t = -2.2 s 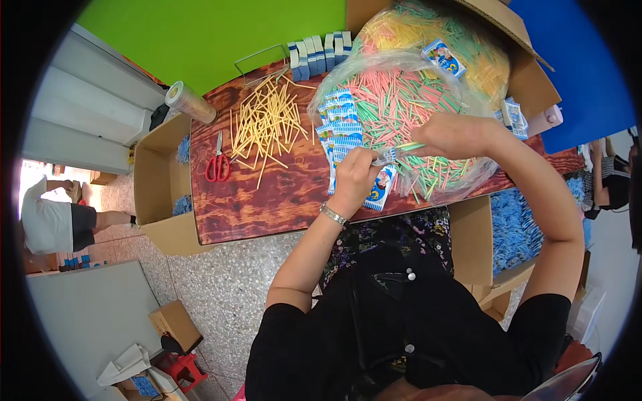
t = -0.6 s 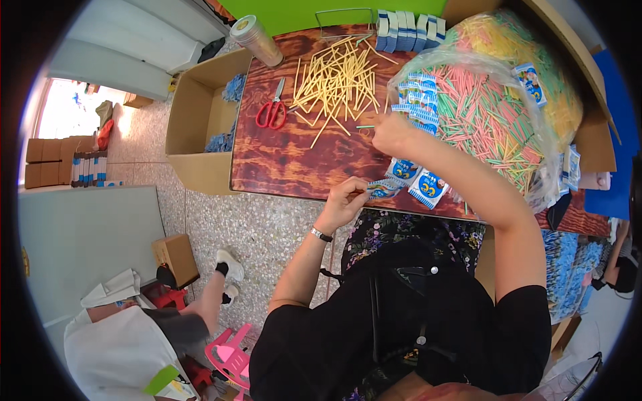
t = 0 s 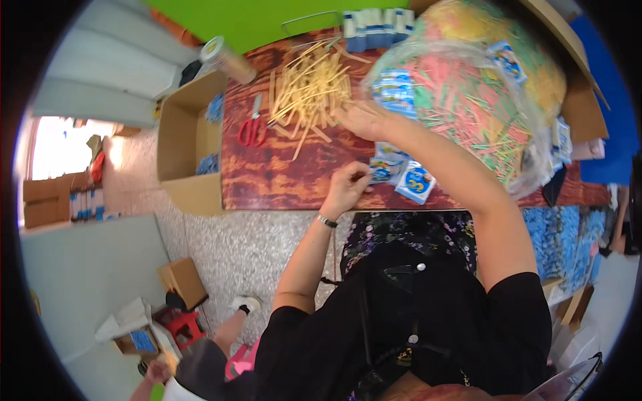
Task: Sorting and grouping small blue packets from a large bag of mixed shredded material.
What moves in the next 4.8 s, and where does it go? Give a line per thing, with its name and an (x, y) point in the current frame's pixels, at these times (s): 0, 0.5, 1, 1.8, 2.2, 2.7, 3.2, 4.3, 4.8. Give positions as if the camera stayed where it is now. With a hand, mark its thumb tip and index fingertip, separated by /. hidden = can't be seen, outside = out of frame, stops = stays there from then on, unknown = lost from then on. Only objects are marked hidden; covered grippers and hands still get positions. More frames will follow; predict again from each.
blue candy packet: (415, 181) (415, 181) (425, 169) (442, 159) (432, 159) (446, 142) (449, 147) (384, 168) (374, 164)
blue candy packet: hidden hidden hidden hidden hidden (428, 185) (428, 185) (424, 169) (439, 167)
small bunch of candy sticks: hidden hidden hidden hidden (500, 105) (491, 126) (464, 141) hidden hidden
left hand: (369, 175)/(370, 172) (375, 167)/(367, 154) (378, 160)/(369, 141) (444, 164)/(426, 166) (439, 163)/(424, 159) (446, 152)/(435, 134) (445, 153)/(445, 135) (377, 167)/(368, 150) (431, 168)/(427, 162)
right hand: (344, 118)/(340, 116) (434, 160)/(441, 150) (443, 153)/(442, 148) (499, 114)/(502, 109) (503, 113)/(504, 111) (489, 138)/(484, 131) (477, 157)/(478, 134) (436, 150)/(439, 144) (448, 163)/(452, 154)

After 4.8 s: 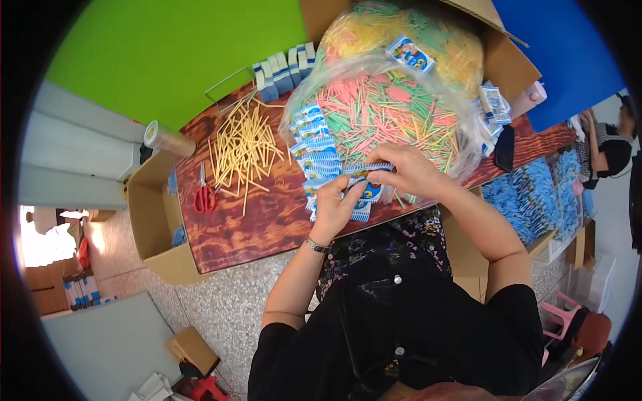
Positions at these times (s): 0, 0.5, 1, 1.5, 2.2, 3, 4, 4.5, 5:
blue candy packet: (365, 182) (378, 177) (375, 172) (374, 169) (368, 163) (364, 160) (360, 158) (366, 151) (362, 151)
small bunch of candy sticks: hidden hidden hidden (423, 102) (405, 129) (381, 143) (368, 138) (371, 137) (374, 137)
left hand: (364, 184)/(360, 180) (376, 177)/(364, 186) (377, 182)/(361, 184) (374, 179)/(364, 184) (373, 167)/(355, 170) (368, 164)/(355, 162) (370, 161)/(360, 147) (372, 152)/(369, 143) (373, 155)/(363, 149)
right hand: (372, 176)/(375, 166) (389, 167)/(383, 149) (414, 119)/(414, 108) (426, 111)/(429, 101) (404, 140)/(410, 136) (402, 135)/(405, 133) (383, 120)/(383, 121) (395, 129)/(392, 125) (401, 129)/(388, 121)

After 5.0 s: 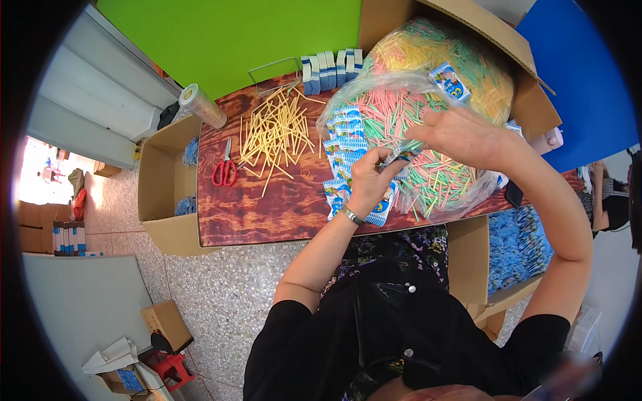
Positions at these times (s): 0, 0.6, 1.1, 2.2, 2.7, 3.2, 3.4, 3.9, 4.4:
blue candy packet: (397, 155) (397, 157) (392, 157) (338, 202) (347, 190) (347, 188) (348, 191) hidden hidden
bunch of blue candy packets: (347, 147) (347, 147) (347, 147) (347, 147) (348, 153) (347, 152) (349, 157) (351, 181) (335, 184)
left hand: (400, 164)/(392, 157) (402, 162)/(394, 148) (392, 168)/(387, 154) (341, 206)/(323, 183) (350, 193)/(336, 177) (350, 195)/(336, 171) (351, 196)/(339, 178) (352, 203)/(310, 161) (352, 208)/(315, 162)
right hand: (435, 143)/(425, 134) (424, 135)/(417, 125) (418, 151)/(406, 126) (364, 187)/(364, 173) (357, 121)/(356, 111) (353, 114)/(350, 107) (350, 115)/(346, 107) (357, 175)/(343, 153) (354, 201)/(323, 157)

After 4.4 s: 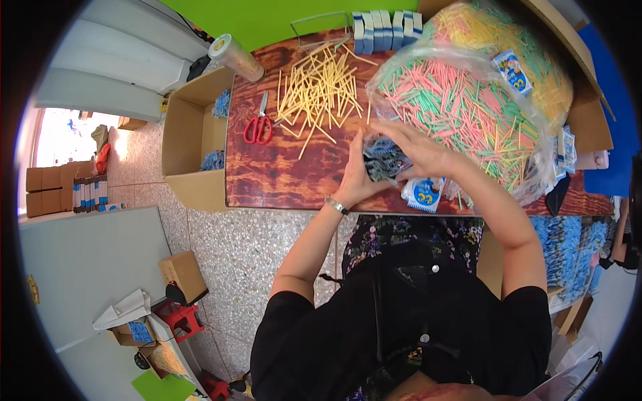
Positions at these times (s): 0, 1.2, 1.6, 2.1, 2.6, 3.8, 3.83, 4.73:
bunch of blue candy packets: (385, 157) (376, 148) (377, 157) (379, 158) (373, 153) (582, 183) (588, 196) (572, 295)
left hand: (396, 183)/(362, 127) (392, 170)/(361, 128) (390, 179)/(355, 130) (394, 185)/(349, 134) (391, 176)/(353, 130) (545, 179)/(550, 136) (553, 191)/(561, 149) (563, 303)/(568, 290)
right hand: (400, 177)/(374, 125) (378, 139)/(368, 119) (380, 141)/(373, 122) (381, 147)/(373, 129) (377, 162)/(372, 144) (549, 210)/(570, 193) (555, 218)/(576, 202) (556, 287)/(560, 279)

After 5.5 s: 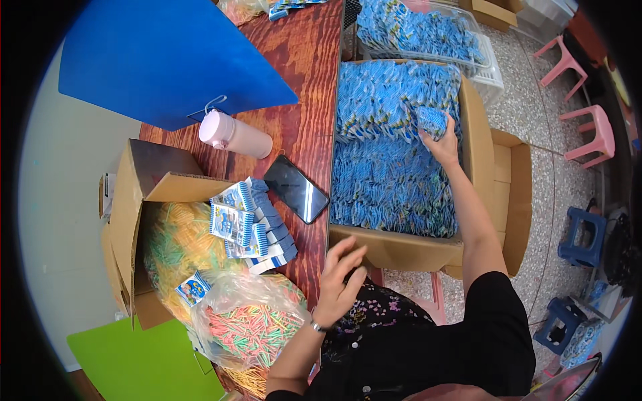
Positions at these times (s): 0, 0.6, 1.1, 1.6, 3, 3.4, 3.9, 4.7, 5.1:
bunch of blue candy packets: (431, 122) (414, 114) (412, 107) hidden hidden hidden hidden hidden hidden
blue candy packet: (295, 362) (295, 362) (295, 362) (295, 362) (278, 372) (289, 372) (290, 362) (288, 357) (288, 355)
left hand: (360, 268)/(364, 248) (335, 301)/(333, 284) (332, 312)/(330, 295) (329, 352)/(323, 351) (281, 373)/(274, 369) (299, 368)/(301, 366) (297, 364)/(294, 365) (296, 359)/(295, 359) (293, 356)/(287, 352)
right hand: (423, 130)/(444, 111) (411, 126)/(433, 98) (404, 125)/(423, 97) (372, 120)/(374, 97) (272, 374)/(269, 367) (287, 379)/(283, 374) (253, 342)/(248, 337) (233, 283)/(228, 275) (235, 284)/(230, 273)

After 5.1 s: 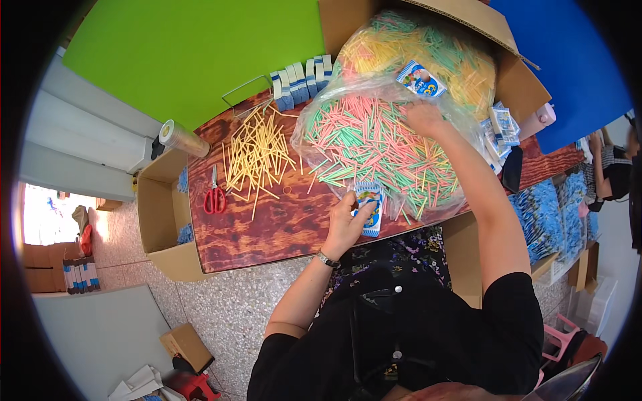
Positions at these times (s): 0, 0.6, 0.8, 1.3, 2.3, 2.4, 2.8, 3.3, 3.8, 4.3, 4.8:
blue candy packet: (367, 199) (370, 177) (375, 171) (378, 160) (378, 153) (378, 158) (353, 159) (323, 126) stops
blue candy packet: hidden (368, 212) (368, 212) (368, 212) (368, 212) (368, 212) (368, 212) (368, 212) (366, 207) (367, 186) (367, 172)
small bunch of candy sticks: (404, 111) (412, 117) (415, 120) (406, 136) (384, 142) hidden hidden hidden hidden hidden hidden
left hand: (369, 206)/(367, 197) (377, 184)/(372, 180) (381, 177)/(373, 177) (380, 167)/(366, 155) (387, 171)/(372, 148) (389, 172)/(372, 146) (357, 168)/(353, 159) (331, 127)/(316, 116) (345, 173)/(335, 157) (366, 188)/(368, 189) (369, 179)/(357, 183)
right hand: (407, 119)/(412, 112) (414, 118)/(419, 117) (416, 119)/(420, 118) (406, 145)/(411, 138) (393, 153)/(380, 129) (389, 154)/(382, 139) (402, 129)/(398, 123) (408, 119)/(411, 113) (376, 191)/(379, 184) (372, 178)/(376, 170) (413, 116)/(417, 113)

